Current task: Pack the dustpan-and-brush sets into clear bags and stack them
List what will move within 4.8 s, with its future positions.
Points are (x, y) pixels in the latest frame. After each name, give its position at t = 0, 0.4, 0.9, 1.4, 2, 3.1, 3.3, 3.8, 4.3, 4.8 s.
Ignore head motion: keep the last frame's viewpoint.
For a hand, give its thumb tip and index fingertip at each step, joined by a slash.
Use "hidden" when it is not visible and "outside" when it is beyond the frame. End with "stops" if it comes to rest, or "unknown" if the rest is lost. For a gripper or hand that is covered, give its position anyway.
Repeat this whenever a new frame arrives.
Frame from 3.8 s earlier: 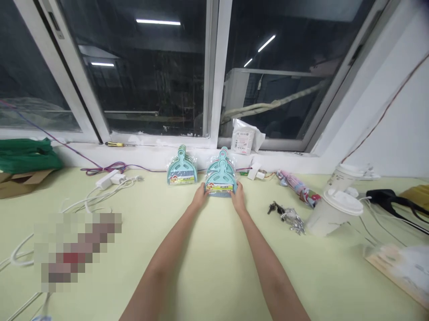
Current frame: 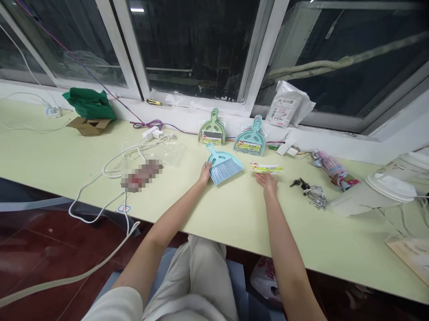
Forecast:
light blue dustpan: (223, 167) (236, 174) (217, 162) (214, 170) (237, 172) (237, 182) (236, 182) (230, 168) (220, 165) (224, 166)
light blue hand brush: (223, 167) (233, 174) (248, 178) (257, 190) (242, 173) (240, 183) (238, 183) (230, 168) (220, 166) (224, 167)
yellow printed label card: (267, 169) (286, 178) (286, 178) (286, 178) (286, 178) (286, 178) (286, 178) (286, 182) (251, 175) (247, 170)
left hand: (212, 159)/(214, 161) (228, 170)/(228, 163) (206, 161)/(206, 155) (202, 163)/(201, 163) (225, 171)/(227, 169) (221, 175)/(226, 176) (222, 173)/(226, 168) (222, 167)/(222, 161) (215, 164)/(215, 160) (219, 163)/(218, 160)
right hand: (262, 169)/(259, 174) (236, 170)/(237, 167) (254, 167)/(254, 169) (256, 179)/(261, 178) (235, 170)/(236, 169) (231, 179)/(232, 176) (231, 177)/(231, 175) (270, 173)/(276, 166) (247, 176)/(242, 173) (248, 171)/(248, 166)

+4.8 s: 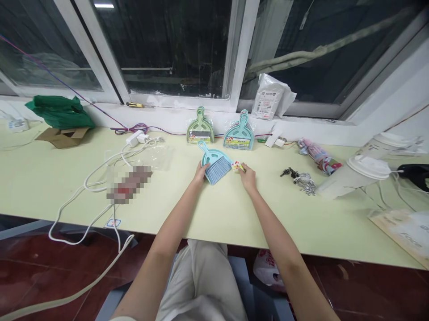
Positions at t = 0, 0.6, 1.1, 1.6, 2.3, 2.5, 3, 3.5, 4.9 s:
light blue dustpan: (216, 165) (219, 165) (220, 164) (223, 165) (219, 170) (222, 171) (217, 172) (221, 163) (232, 156)
light blue hand brush: (216, 166) (218, 164) (220, 163) (222, 164) (218, 169) (221, 170) (216, 171) (221, 162) (231, 155)
yellow printed label card: (239, 167) (223, 170) (226, 169) (228, 169) (225, 171) (228, 172) (225, 174) (227, 167) (237, 162)
clear plastic bag: (150, 157) (150, 157) (150, 157) (172, 163) (188, 165) (188, 164) (189, 160) (212, 155) (235, 156)
left hand: (210, 163)/(208, 160) (218, 170)/(213, 162) (210, 164)/(211, 160) (183, 167)/(189, 165) (201, 172)/(202, 173) (197, 172)/(198, 174) (192, 166)/(195, 165) (211, 160)/(203, 151) (230, 170)/(231, 166)
right hand: (240, 167)/(239, 163) (221, 174)/(224, 160) (227, 171)/(230, 166) (229, 170)/(233, 166) (228, 172)/(230, 168) (230, 173)/(232, 168) (227, 173)/(228, 169) (228, 169)/(230, 166) (237, 164)/(240, 161)

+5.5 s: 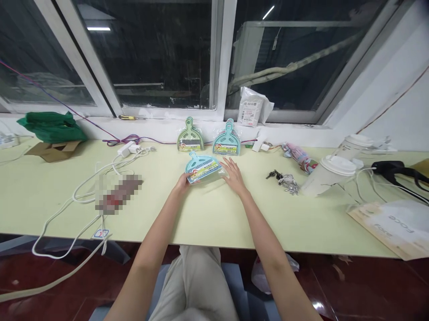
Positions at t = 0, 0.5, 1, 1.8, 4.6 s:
light blue dustpan: (202, 168) (209, 174) (222, 162) (225, 144) (224, 145)
light blue hand brush: (201, 167) (209, 173) (222, 161) (225, 143) (224, 145)
yellow printed label card: (204, 173) (209, 181) (221, 172) (224, 152) (224, 154)
clear plastic bag: (203, 169) (209, 174) (222, 161) (225, 143) (224, 143)
left hand: (194, 173)/(196, 169) (204, 179)/(204, 174) (216, 184)/(206, 163) (215, 153)/(214, 146) (194, 167)/(191, 163)
right hand: (223, 174)/(219, 166) (222, 179)/(224, 169) (232, 170)/(237, 164) (236, 153)/(239, 145) (237, 174)/(234, 170)

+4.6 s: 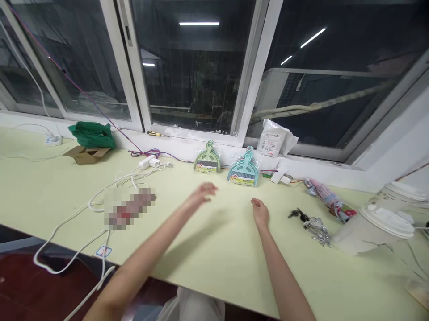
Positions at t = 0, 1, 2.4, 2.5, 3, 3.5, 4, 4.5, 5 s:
light green dustpan: (208, 160) (195, 168) (232, 201) (239, 197) (233, 199) (221, 201) (238, 209) (235, 206) (235, 206)
green brush with grey bristles: (208, 161) (195, 169) (232, 200) (239, 196) (233, 198) (222, 203) (237, 211) stops
yellow printed label card: (206, 169) (194, 177) (237, 207) (244, 203) (237, 203) (272, 207) stops
clear plastic bag: (208, 159) (195, 166) hidden hidden (144, 181) stops
left hand: (214, 194)/(211, 189) (190, 169)/(188, 165) unknown
right hand: (255, 207)/(252, 201) (253, 204)/(249, 199) (239, 208)/(242, 203) (244, 207)/(249, 203) (238, 208)/(241, 205) (259, 203)/(254, 209) (241, 202)/(242, 204) (239, 201)/(241, 204) (238, 204)/(242, 204)

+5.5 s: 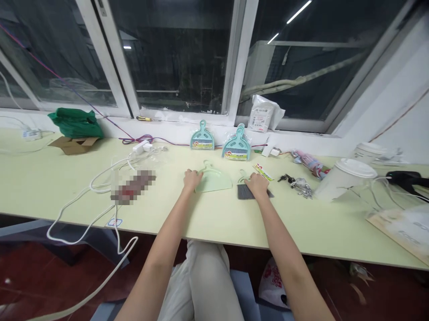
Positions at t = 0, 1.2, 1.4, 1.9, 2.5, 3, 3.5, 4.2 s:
light green dustpan: (214, 179) (235, 192) (234, 193) (233, 194) (223, 172) (203, 165) (216, 172) (220, 170)
green brush with grey bristles: (249, 188) (239, 194) (238, 194) (236, 196) (223, 173) (204, 166) (217, 173) (220, 169)
yellow printed label card: (263, 173) (263, 173) (263, 173) (263, 173) (251, 171) (231, 178) (243, 163) (225, 174)
left hand: (202, 172)/(199, 175) (218, 182)/(221, 177) (221, 182)/(224, 182) (221, 181)/(224, 179) (215, 171)/(211, 169) (199, 165)/(194, 165) (211, 169)/(207, 167) (220, 176)/(214, 168)
right hand: (246, 179)/(251, 180) (229, 184)/(232, 184) (227, 185)/(229, 184) (227, 185)/(228, 184) (256, 178)/(252, 175) (231, 182)/(228, 175) (243, 168)/(242, 163) unknown

